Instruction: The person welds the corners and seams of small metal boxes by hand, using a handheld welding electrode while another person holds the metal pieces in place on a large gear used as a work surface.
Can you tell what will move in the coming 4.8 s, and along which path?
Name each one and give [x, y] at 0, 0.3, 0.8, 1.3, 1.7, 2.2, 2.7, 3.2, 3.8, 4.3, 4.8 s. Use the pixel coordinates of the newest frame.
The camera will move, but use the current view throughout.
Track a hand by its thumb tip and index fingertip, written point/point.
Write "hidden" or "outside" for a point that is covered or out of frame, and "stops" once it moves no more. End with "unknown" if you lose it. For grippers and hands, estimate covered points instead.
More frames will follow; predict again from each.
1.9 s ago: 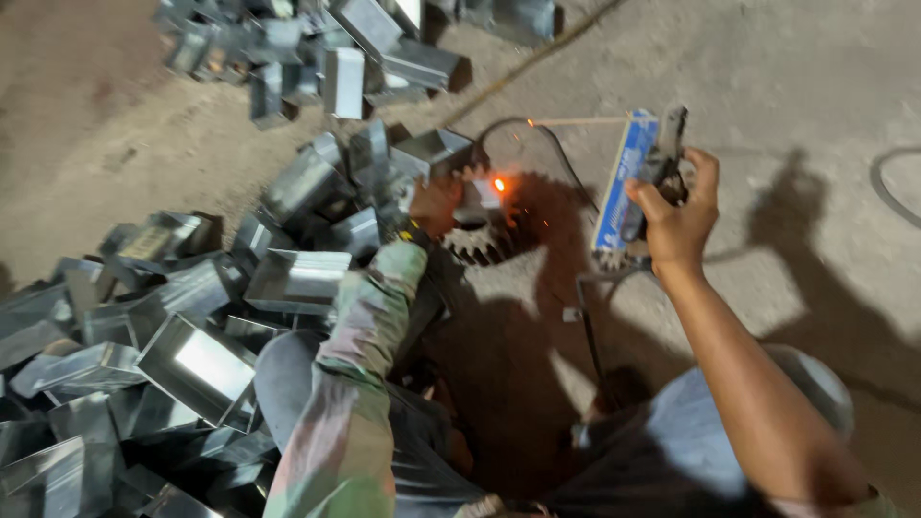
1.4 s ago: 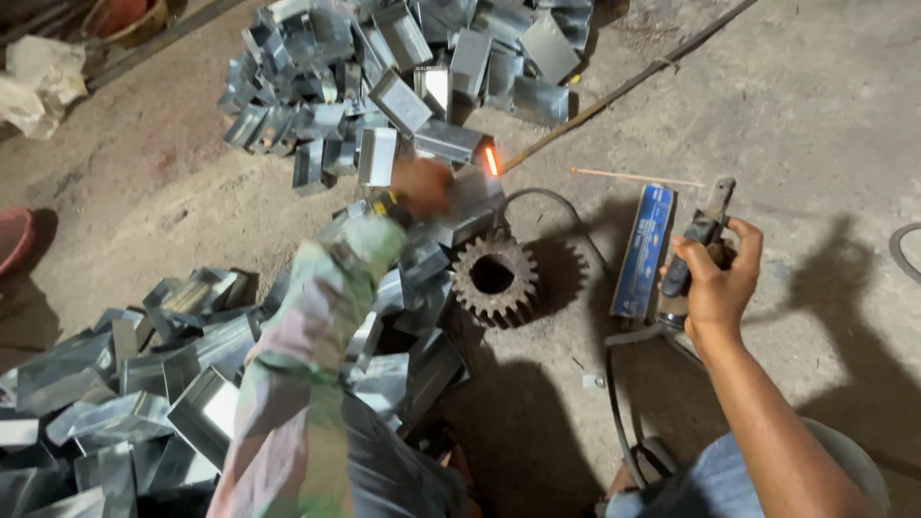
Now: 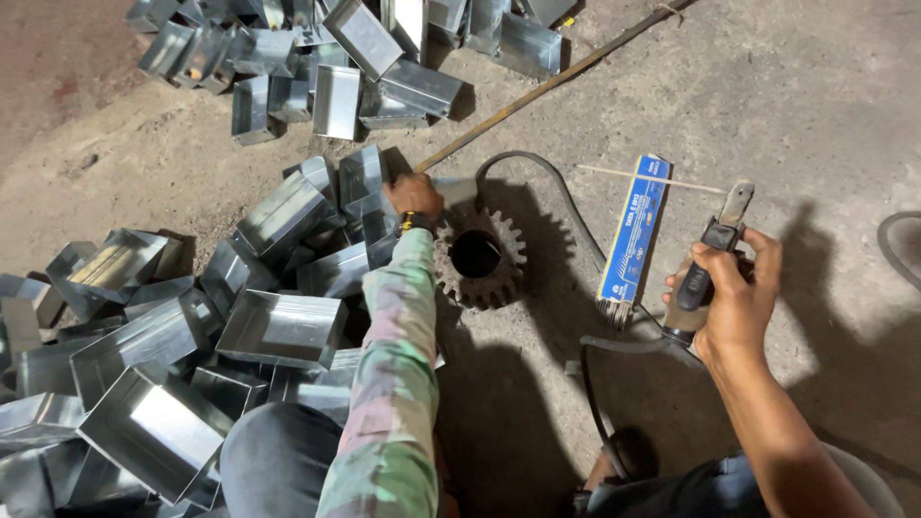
welding electrode holder with rod: [714, 249] [691, 257] [669, 260] [654, 263] [643, 260] [641, 256] [648, 258] [654, 244] [655, 241] [644, 245] [645, 248]
small sheet-metal box: [443, 193] [429, 184] [457, 238] [466, 226] [466, 226] [466, 226] [466, 226] [466, 226] [464, 193] [486, 232] [467, 233]
left hand: [431, 191]/[422, 183] [441, 198]/[441, 204] [490, 224]/[480, 221] [432, 258]/[424, 260] [408, 267]/[401, 267] [408, 268]/[401, 268] [412, 270]/[403, 270] [415, 262]/[407, 262] [455, 194]/[446, 188] [458, 198]/[449, 181] [388, 257]/[385, 255]
right hand: [701, 249]/[735, 230] [672, 252]/[713, 233] [652, 271]/[694, 241] [634, 277]/[680, 242] [628, 279]/[668, 239] [624, 278]/[664, 236] [629, 280]/[664, 234] [632, 268]/[678, 224] [635, 258]/[681, 226] [625, 265]/[672, 229] [624, 269]/[666, 233]

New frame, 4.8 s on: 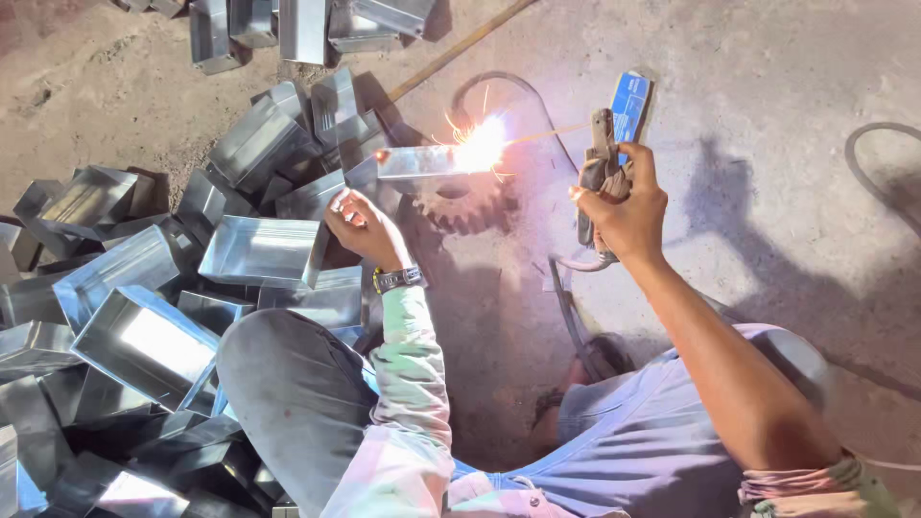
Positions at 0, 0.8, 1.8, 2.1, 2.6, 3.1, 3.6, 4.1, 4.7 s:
small sheet-metal box: [429, 167] [429, 167] [443, 191] [427, 144] stops
left hand: [351, 193]/[348, 192] [377, 171]/[367, 167] [429, 157]/[434, 162] [426, 142]/[427, 144] [394, 149]/[393, 156] [357, 203]/[356, 205] [360, 205]/[359, 205] [366, 203]/[365, 206] [412, 135]/[402, 137]
right hand: [577, 190]/[615, 152] [582, 185]/[618, 146] [592, 181]/[639, 145] [590, 180]/[636, 144] [572, 189]/[621, 146] [567, 191]/[612, 148] [569, 198]/[607, 156] [559, 197]/[605, 151] [576, 185]/[631, 145]

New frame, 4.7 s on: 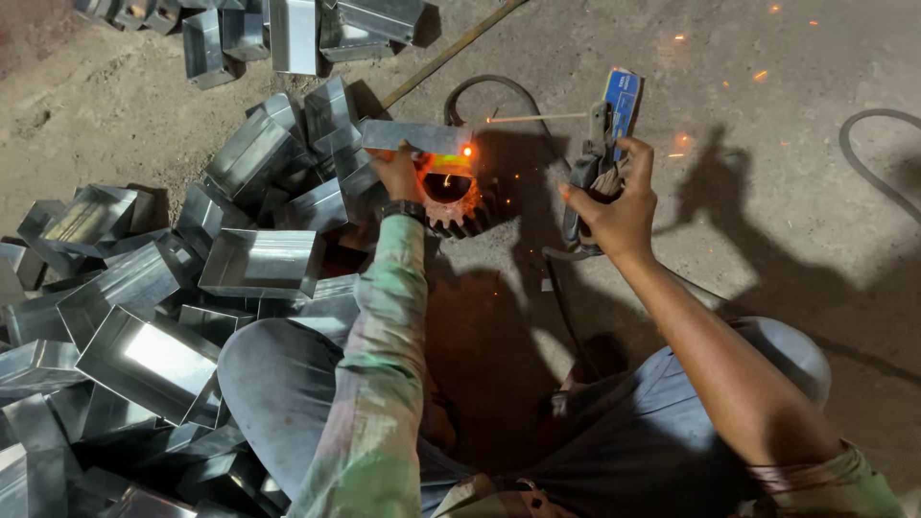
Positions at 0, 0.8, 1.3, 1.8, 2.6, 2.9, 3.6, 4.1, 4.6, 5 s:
welding electrode holder with rod: [589, 164] [591, 165] [583, 174] [578, 175] [574, 173] [614, 145] [577, 166] [576, 168] [576, 170] [621, 137]
small sheet-metal box: [417, 144] [431, 162] [427, 162] [416, 162] [416, 162] [425, 165] [427, 163] [430, 161] [430, 164] [438, 160]
left hand: [402, 139]/[393, 141] [439, 135]/[441, 132] [382, 150]/[377, 146] [348, 171]/[348, 173] [353, 176]/[344, 172] [389, 137]/[384, 135] [361, 129]/[360, 128] [365, 129]/[365, 131] [372, 135]/[367, 132] [431, 136]/[412, 113]
right hand: [566, 186]/[619, 144] [571, 186]/[622, 147] [566, 196]/[611, 154] [564, 200]/[603, 155] [563, 196]/[595, 145] [592, 168]/[644, 130] [559, 187]/[603, 142] [558, 188]/[600, 142] [564, 195]/[599, 150] [599, 155]/[654, 121]

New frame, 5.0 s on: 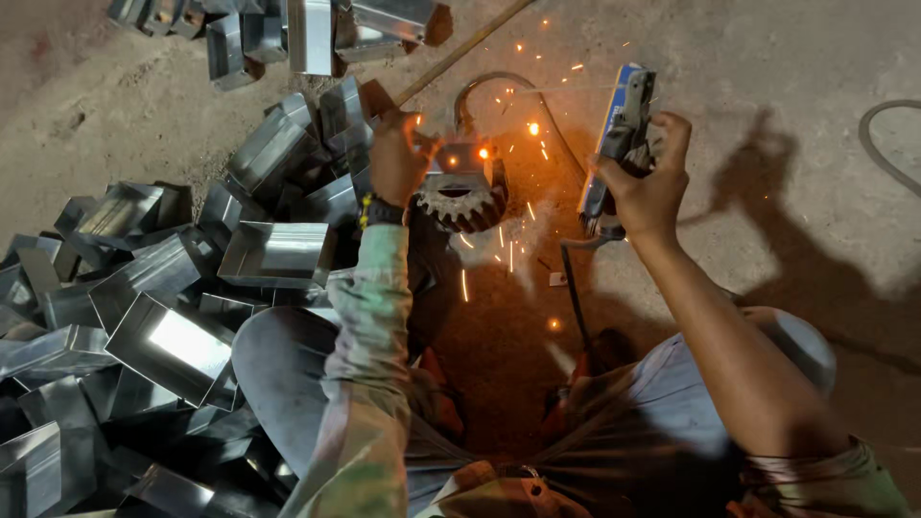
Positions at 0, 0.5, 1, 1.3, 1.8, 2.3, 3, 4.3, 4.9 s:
welding electrode holder with rod: [619, 138] [640, 149] [644, 156] [631, 156] [628, 157] [603, 163] [582, 167] stops
small sheet-metal box: [446, 164] [462, 213] hidden hidden hidden hidden hidden hidden hidden
small sheet-metal box: [276, 255] [276, 255] [276, 255] [276, 255] [282, 266] [389, 160] [444, 148] stops
left hand: [439, 142]/[421, 120] [447, 219]/[445, 209] outside [346, 194]/[319, 202] [333, 223]/[331, 235] [415, 153]/[402, 146] [407, 214]/[402, 214] [398, 232]/[392, 233] [401, 224]/[400, 224]
right hand: [598, 156]/[652, 123] [617, 166]/[667, 135] [619, 162]/[667, 138] [609, 169]/[656, 143] [606, 167]/[652, 141] [584, 174]/[629, 143] [566, 188]/[608, 146] stops

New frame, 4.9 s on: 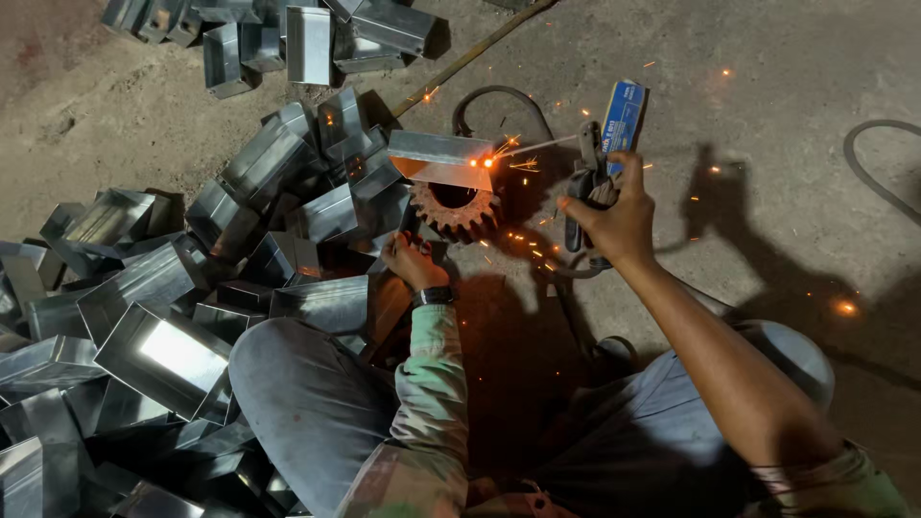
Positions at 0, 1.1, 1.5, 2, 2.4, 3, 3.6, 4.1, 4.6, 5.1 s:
welding electrode holder with rod: [584, 181] [606, 164] [599, 169] [590, 175] [582, 183] [580, 185] [579, 185] [572, 185] [590, 171] [580, 177]
small sheet-metal box: [440, 160] [440, 160] [434, 150] [457, 169] [440, 170] [440, 170] [440, 170] [440, 170] [445, 170] [440, 163]
left hand: [397, 235]/[396, 235] [410, 171]/[409, 176] [431, 137]/[423, 139] [440, 139]/[438, 131] [386, 170]/[382, 166] [370, 175]/[369, 173] [372, 181]/[369, 179] [378, 182]/[372, 176] [419, 134]/[416, 125] [375, 152]/[374, 154]
right hand: [562, 199]/[608, 159] [583, 183]/[637, 149] [579, 182]/[629, 149] [570, 196]/[614, 156] [566, 202]/[608, 161] [565, 206]/[603, 165] [565, 209]/[600, 167] [564, 210]/[595, 162] [571, 191]/[616, 150] [565, 198]/[604, 153]

